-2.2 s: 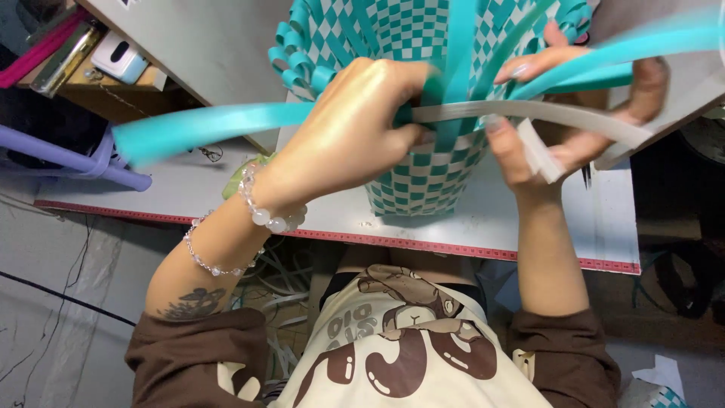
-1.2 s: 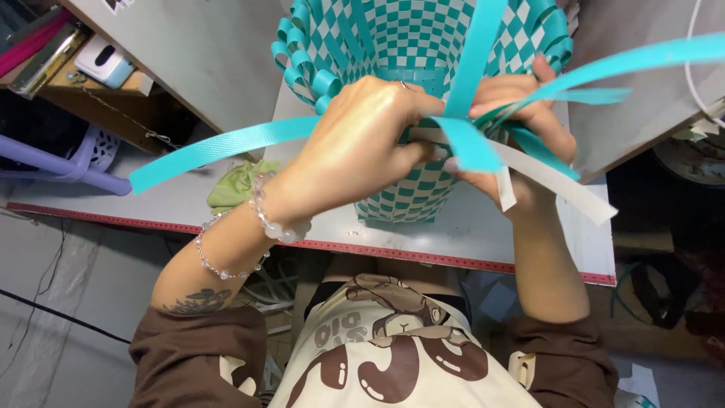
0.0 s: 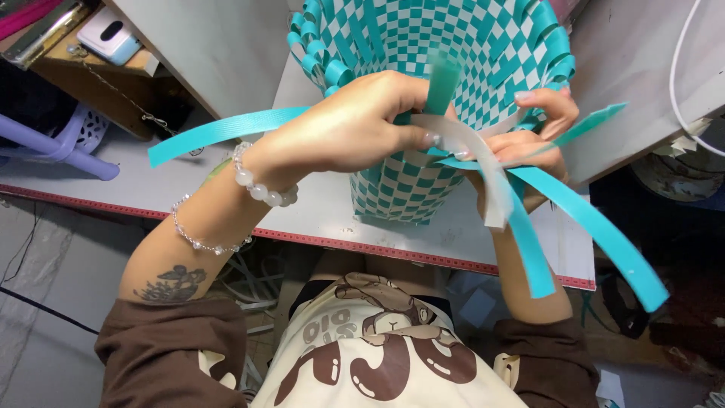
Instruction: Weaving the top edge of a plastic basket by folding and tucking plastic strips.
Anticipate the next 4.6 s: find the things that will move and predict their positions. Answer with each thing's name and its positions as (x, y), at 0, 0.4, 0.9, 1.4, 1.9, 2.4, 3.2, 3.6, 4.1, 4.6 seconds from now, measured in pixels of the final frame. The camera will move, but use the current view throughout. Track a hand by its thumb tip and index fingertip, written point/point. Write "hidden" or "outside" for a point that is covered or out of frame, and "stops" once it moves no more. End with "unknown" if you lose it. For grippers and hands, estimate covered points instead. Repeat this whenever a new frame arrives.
teal and white woven plastic basket: (421, 95) (439, 98) (442, 98) (456, 100) (452, 98) (446, 98) (431, 101) (429, 101) (433, 102) (441, 93)
left hand: (441, 135)/(428, 139) (441, 132)/(416, 137) (437, 128)/(436, 153) (425, 133)/(434, 143) (408, 147)/(449, 151) (433, 120)/(442, 114) (431, 126)/(408, 121) (432, 130)/(428, 133) (447, 133)/(426, 134) (462, 139)/(448, 120)
right hand: (486, 155)/(486, 155) (438, 176)/(474, 163) (443, 165)/(449, 166) (444, 172)/(453, 175) (458, 143)/(461, 150) (446, 135)/(467, 127) (451, 139)/(493, 135) (447, 151)/(486, 130) (481, 127)/(503, 112) (499, 125)/(493, 120)

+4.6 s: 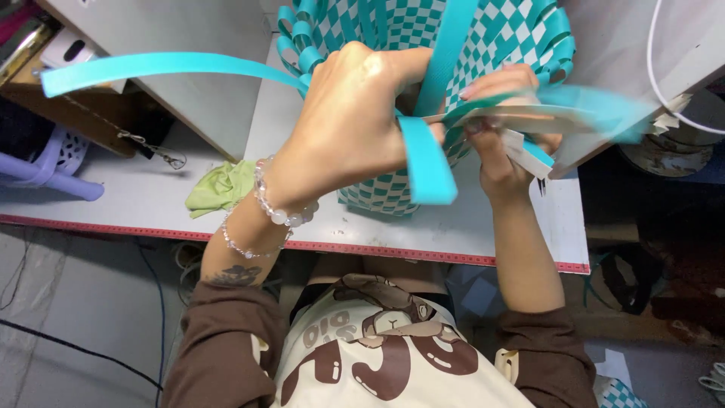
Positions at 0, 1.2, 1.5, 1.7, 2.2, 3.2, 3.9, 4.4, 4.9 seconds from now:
teal and white woven plastic basket: (413, 85) (367, 80) (358, 69) (361, 75) (361, 74) (366, 82) (365, 83) (367, 88) (373, 90)
left hand: (437, 131)/(421, 113) (390, 95)/(350, 64) (378, 90)/(347, 51) (381, 93)/(350, 58) (385, 105)/(362, 68) (394, 91)/(309, 76) (396, 98)/(334, 106) (388, 103)/(352, 102) (400, 118)/(356, 105)
right hand: (476, 113)/(471, 108) (400, 140)/(410, 83) (388, 136)/(391, 87) (401, 121)/(403, 107) (418, 99)/(414, 94) (445, 108)/(453, 87) (447, 50)/(453, 53) (442, 95)/(446, 88) (441, 132)/(443, 117)

